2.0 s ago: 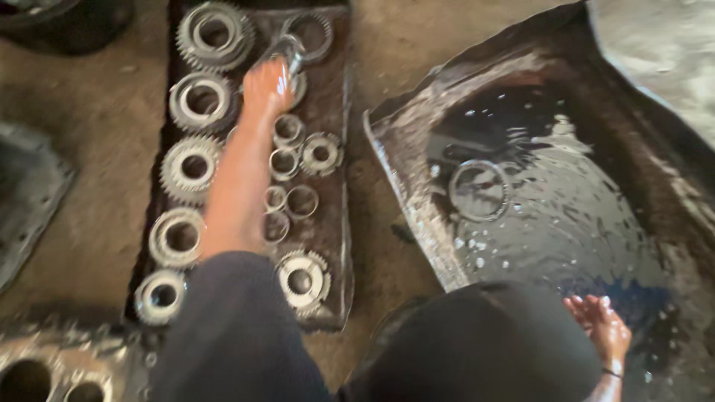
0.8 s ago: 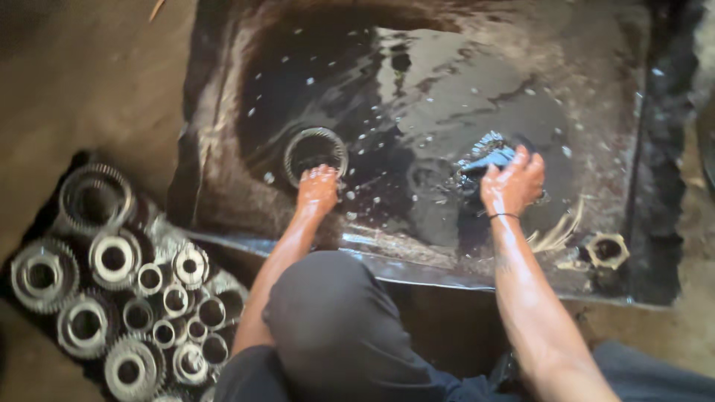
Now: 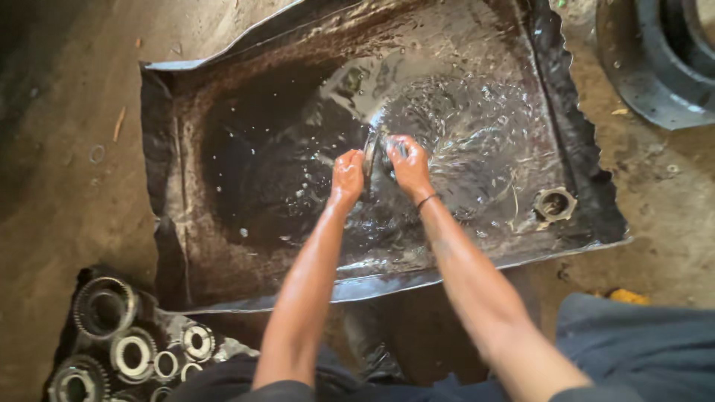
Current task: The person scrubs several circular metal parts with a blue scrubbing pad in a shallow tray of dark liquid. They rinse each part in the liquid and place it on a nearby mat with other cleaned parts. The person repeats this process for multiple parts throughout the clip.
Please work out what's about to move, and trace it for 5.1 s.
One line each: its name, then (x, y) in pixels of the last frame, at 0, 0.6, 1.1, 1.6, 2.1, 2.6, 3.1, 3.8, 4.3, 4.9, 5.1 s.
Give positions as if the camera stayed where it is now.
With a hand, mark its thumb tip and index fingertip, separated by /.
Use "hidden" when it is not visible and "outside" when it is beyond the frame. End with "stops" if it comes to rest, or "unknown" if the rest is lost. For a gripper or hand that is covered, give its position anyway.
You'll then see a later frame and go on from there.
toothed steel ring: (371, 160) (386, 159) (382, 151) (369, 161) (374, 165) (370, 162) hidden hidden (378, 173) (373, 181) (368, 172)
blue scrubbing pad: (394, 150) (382, 131) (386, 129) (362, 153) (398, 151) (372, 157) (374, 158) (377, 159) (388, 160) (381, 171) (377, 163)
left hand: (359, 151)/(365, 158) (369, 162)/(381, 170) (358, 148)/(379, 161) (353, 146)/(368, 154) (363, 171)/(361, 154) (347, 166)/(362, 171) (351, 155)/(364, 170) (353, 150)/(365, 166) (349, 156)/(358, 168) (357, 171)/(362, 169) (339, 162)/(355, 176)
right hand: (388, 152)/(387, 142) (380, 127)/(381, 130) (390, 137)/(387, 123) (374, 176)/(362, 161) (392, 163)/(399, 144) (364, 164)/(373, 157) (368, 166)/(376, 167) (375, 160)/(379, 158) (380, 166)/(387, 157) (390, 172)/(383, 160) (376, 167)/(377, 153)

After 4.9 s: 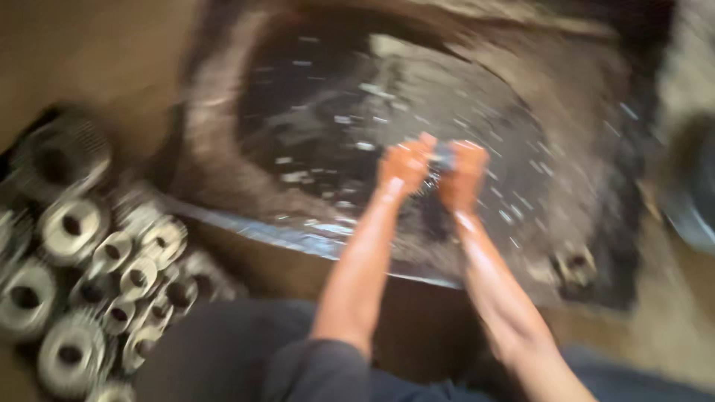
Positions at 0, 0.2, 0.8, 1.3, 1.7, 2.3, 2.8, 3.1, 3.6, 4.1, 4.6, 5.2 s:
toothed steel ring: (426, 163) (426, 152) (420, 153) (428, 154) (437, 156) (452, 141) (453, 144) (447, 147) (413, 152) (460, 138) (460, 137) (411, 161)
blue scrubbing pad: (442, 157) (445, 148) (520, 140) (490, 144) hidden hidden hidden hidden (403, 175) hidden hidden hidden
left hand: (425, 147)/(428, 146) (414, 129)/(414, 150) (390, 121)/(399, 147) (423, 119)/(422, 130) (456, 122)/(437, 123) (462, 119)/(443, 120) (468, 121)/(446, 126) (468, 121)/(447, 125) (444, 133)/(421, 117) (477, 130)/(448, 137) (479, 126)/(451, 132) (445, 139)/(417, 126)
right hand: (450, 162)/(451, 149) (441, 152)/(451, 138) (483, 160)/(515, 133) (472, 165)/(480, 143) (457, 164)/(450, 149) (440, 184)/(428, 169) (426, 180)/(419, 169) (452, 165)/(443, 152) (406, 196)/(397, 184) (446, 179)/(442, 159) (467, 165)/(460, 152) (406, 199)/(401, 187)

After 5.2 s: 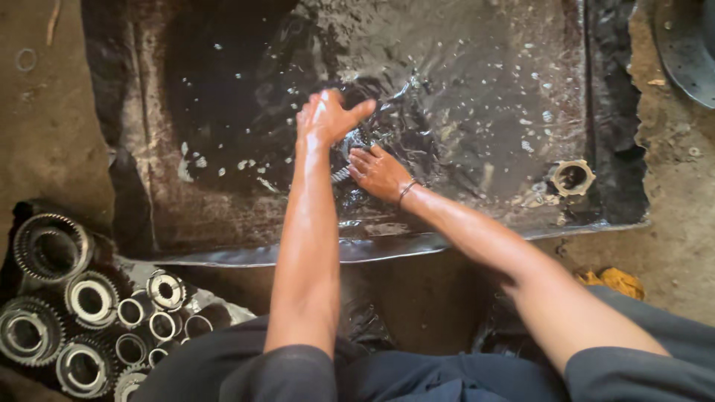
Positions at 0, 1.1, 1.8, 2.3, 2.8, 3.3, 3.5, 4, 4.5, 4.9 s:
toothed steel ring: (346, 140) (374, 104) (370, 112) (367, 112) (366, 108) (364, 108) (366, 114) (385, 128) (367, 114) (369, 102)
blue scrubbing pad: hidden hidden (384, 103) (388, 111) (412, 105) (402, 105) (363, 82) (342, 69) (429, 82) (432, 75)
left hand: (369, 104)/(339, 100) (370, 82)/(356, 89) (374, 90)/(356, 108) (368, 89)/(352, 105) (358, 85)/(353, 105) (349, 81)/(362, 93) (360, 81)/(375, 90) (384, 85)/(394, 97) (368, 86)/(359, 79) (368, 82)/(366, 75)
right hand: (363, 176)/(353, 165) (378, 153)/(360, 139) (392, 137)/(378, 125) (400, 103)/(394, 101) (427, 98)/(432, 81) (409, 84)/(401, 90) (362, 80)/(361, 69) (328, 58)/(346, 58) (426, 127)/(415, 100) (421, 99)/(431, 70)

